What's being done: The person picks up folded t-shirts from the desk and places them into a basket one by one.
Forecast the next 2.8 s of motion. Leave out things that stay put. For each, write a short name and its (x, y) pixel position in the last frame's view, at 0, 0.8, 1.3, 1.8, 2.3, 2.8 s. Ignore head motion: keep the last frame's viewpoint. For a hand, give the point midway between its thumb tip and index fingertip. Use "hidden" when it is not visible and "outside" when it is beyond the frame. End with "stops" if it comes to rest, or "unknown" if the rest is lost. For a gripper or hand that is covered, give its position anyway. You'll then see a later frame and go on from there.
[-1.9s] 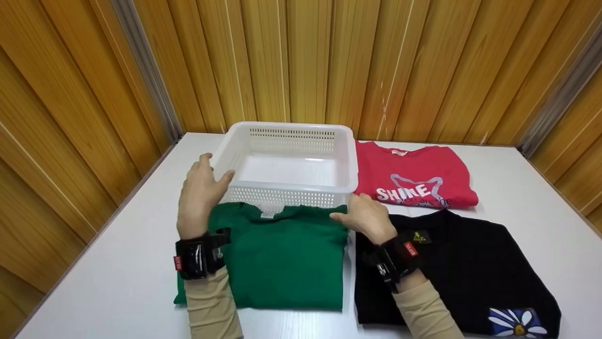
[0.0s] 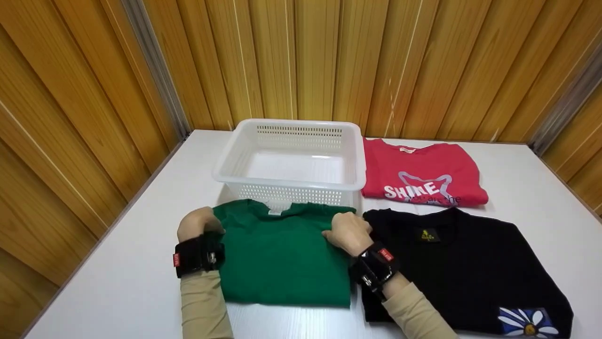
green t-shirt: (280, 254) (279, 254) (277, 259) (274, 247) (282, 215) (290, 185)
right hand: (335, 238) (329, 236) (327, 235) (326, 222) (350, 198) (360, 169)

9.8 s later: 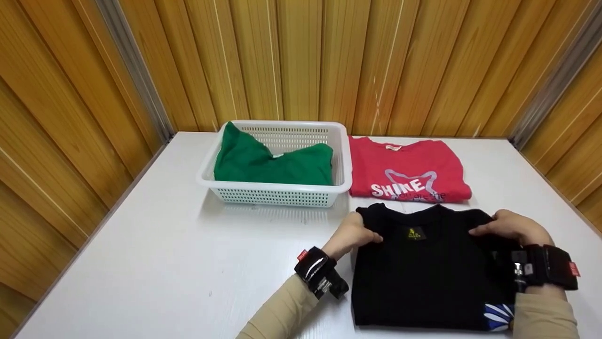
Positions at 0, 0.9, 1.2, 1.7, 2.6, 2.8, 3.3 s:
black t-shirt with daisy print: (439, 269) (440, 269) (442, 266) (434, 245) (419, 212) (415, 207) hidden
left hand: (380, 236) (377, 230) (378, 226) (370, 207) (356, 186) (350, 183) unknown
right hand: (486, 236) (481, 224) (482, 221) (487, 206) (488, 185) (489, 185) unknown

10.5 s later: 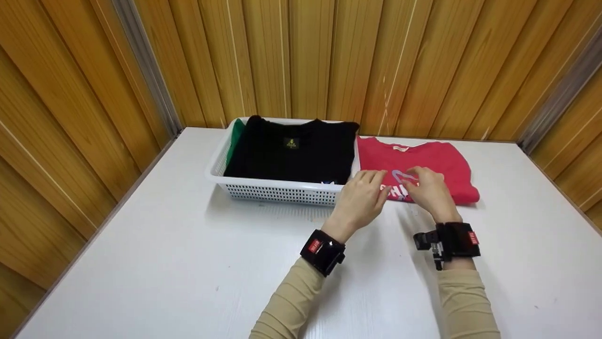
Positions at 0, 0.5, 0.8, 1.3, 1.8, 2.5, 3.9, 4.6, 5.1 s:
pink SHINE t-shirt: (415, 169) (416, 171) (416, 176) (417, 185) (417, 188) (417, 212) (413, 228) stops
left hand: (393, 183) (398, 207) (394, 210) (386, 214) (380, 218) (385, 223) (360, 220) stops
right hand: (409, 181) (403, 203) (408, 211) (413, 205) (413, 211) (417, 209) (463, 213) (474, 227) unknown

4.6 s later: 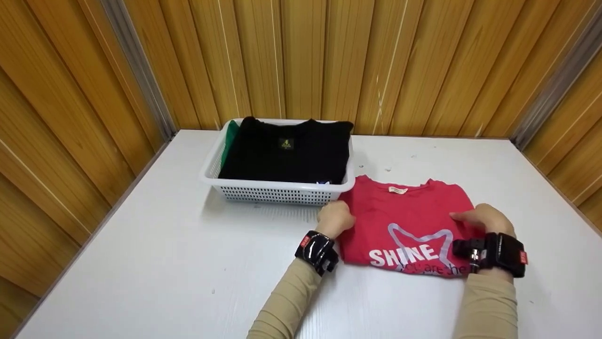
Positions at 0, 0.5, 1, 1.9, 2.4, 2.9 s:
pink SHINE t-shirt: (409, 227) (409, 226) (411, 228) (420, 225) (437, 210) (425, 187)
left hand: (353, 224) (354, 222) (357, 222) (382, 211) (400, 196) (379, 172)

